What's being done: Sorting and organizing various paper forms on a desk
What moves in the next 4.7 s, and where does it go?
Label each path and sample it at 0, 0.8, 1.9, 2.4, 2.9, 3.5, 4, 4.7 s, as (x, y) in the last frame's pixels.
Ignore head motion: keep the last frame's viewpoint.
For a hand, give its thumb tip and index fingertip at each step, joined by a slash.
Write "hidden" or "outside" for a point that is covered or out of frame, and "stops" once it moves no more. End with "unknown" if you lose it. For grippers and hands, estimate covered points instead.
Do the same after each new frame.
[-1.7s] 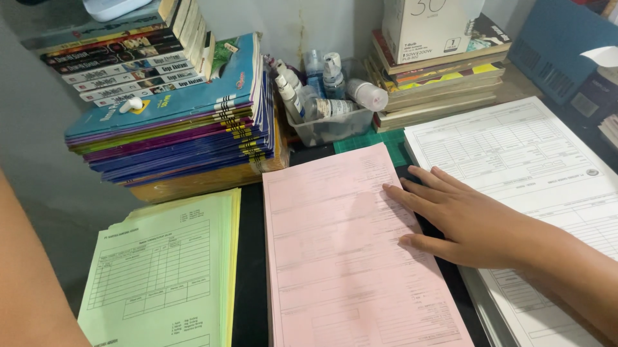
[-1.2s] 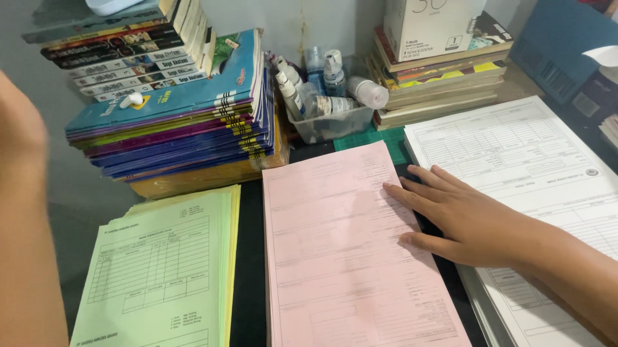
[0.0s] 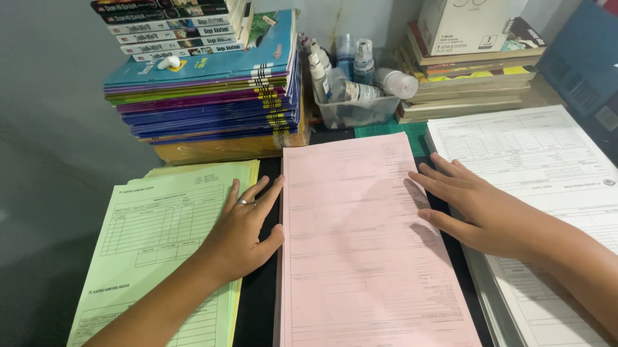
left hand: (279, 226)/(283, 176) (282, 224)/(291, 182) outside/(316, 278) (300, 339)/(308, 215) (444, 254)/(477, 222) outside outside (549, 259)/(568, 204)
right hand: (424, 216)/(408, 173) (425, 220)/(407, 175) outside/(421, 295) outside/(604, 247) outside outside outside outside

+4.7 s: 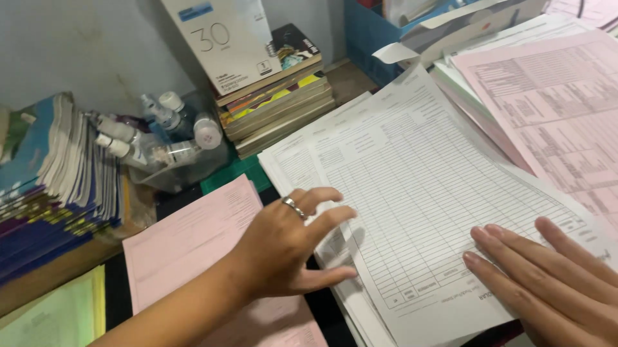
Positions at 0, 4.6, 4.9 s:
white form with long ruled table: (449, 207) (368, 195) (368, 195)
left hand: (355, 271)/(349, 214) (141, 331)/(127, 298) (129, 324)/(136, 290)
right hand: outside/(467, 258) (348, 322)/(335, 266) (269, 278)/(258, 238)

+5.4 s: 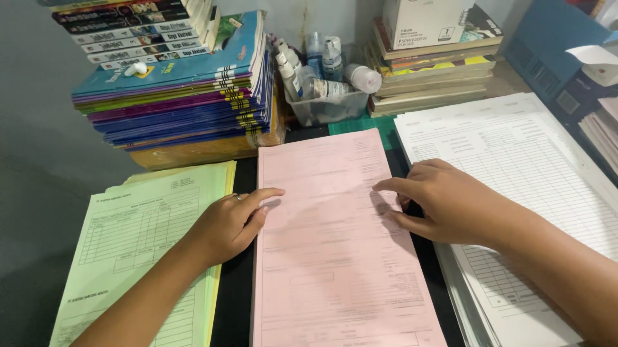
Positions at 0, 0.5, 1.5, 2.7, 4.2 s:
left hand: (264, 212)/(282, 194) (259, 216)/(281, 196) (268, 224)/(251, 242) (270, 226)/(239, 241) (249, 200)/(262, 177)
right hand: (390, 217)/(373, 192) (393, 223)/(378, 198) (393, 224)/(371, 188) (394, 224)/(375, 192) (392, 233)/(372, 208)

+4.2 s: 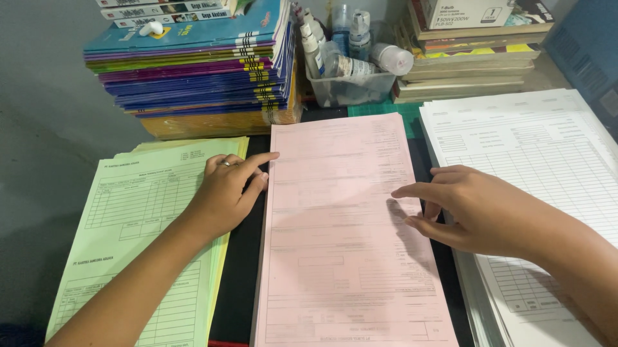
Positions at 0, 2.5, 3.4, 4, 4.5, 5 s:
pink form with grids and ruled lines: hidden outside outside (362, 196) (363, 219) (368, 241)
left hand: (262, 177)/(277, 156) (492, 224)/(589, 134) (499, 203)/(534, 194) (273, 187)/(311, 181) (286, 210)/(299, 208) (301, 183)/(278, 154)
right hand: (410, 225)/(391, 198) outside outside/(590, 288) (460, 157)/(459, 142) (418, 181)/(420, 164) (420, 187)/(415, 178)

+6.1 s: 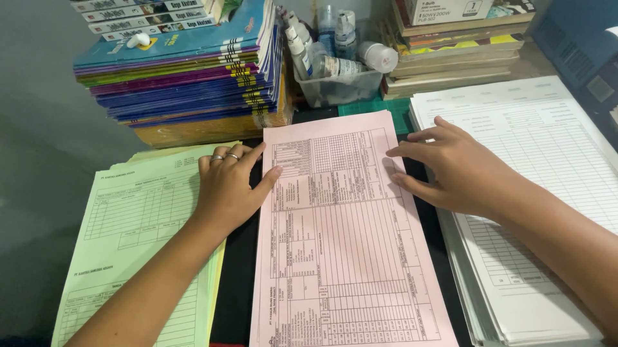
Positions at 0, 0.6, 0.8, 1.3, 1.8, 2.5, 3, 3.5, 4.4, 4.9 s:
pink form with grids and ruled lines: (343, 227) (342, 220) (342, 220) (344, 218) (343, 219) (343, 218) (375, 147) stops
left hand: (278, 172)/(265, 144) (277, 176)/(270, 148) (280, 177)/(265, 147) (281, 179)/(272, 148) (280, 179)/(273, 149) (277, 178)/(267, 142) (259, 177)/(265, 142) (471, 149)/(532, 147) outside outside
right hand: (396, 183)/(386, 154) (395, 187)/(387, 161) (394, 188)/(387, 161) (392, 189)/(384, 164) (385, 185)/(381, 159) (394, 180)/(388, 149) (565, 251)/(563, 191) outside outside outside

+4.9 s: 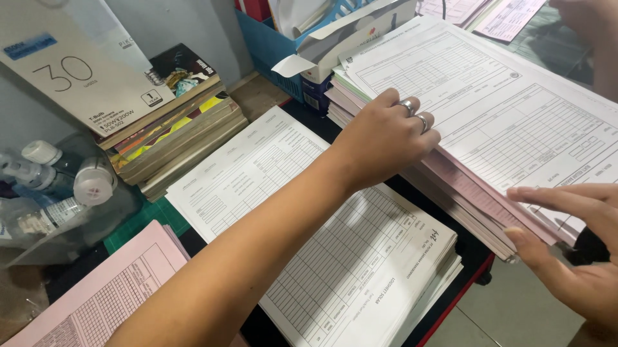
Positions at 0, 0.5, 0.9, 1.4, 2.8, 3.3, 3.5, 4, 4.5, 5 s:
white form with two tables: (492, 120) (480, 132) (454, 147) (382, 199) (306, 229) stops
pink form with text sections: (478, 193) (478, 193) (478, 193) (478, 193) (478, 193) (478, 193) (478, 193) (488, 137) (518, 128) (354, 227)
left hand: (411, 126)/(409, 143) (386, 111)/(397, 126) (349, 126)/(353, 140) (276, 187)/(271, 210) (216, 268)/(202, 149) (211, 261)/(197, 148) (213, 264)/(203, 155) (302, 242)/(296, 182) (437, 129)/(424, 167) (287, 197)/(304, 180)
right hand: (511, 229)/(521, 186) (561, 243)/(540, 152) (515, 256)/(571, 132) (502, 283)/(499, 198) (406, 338)/(373, 222) (411, 336)/(374, 212) outside/(379, 247) (503, 246)/(503, 174) (565, 222)/(548, 192) outside/(353, 312)

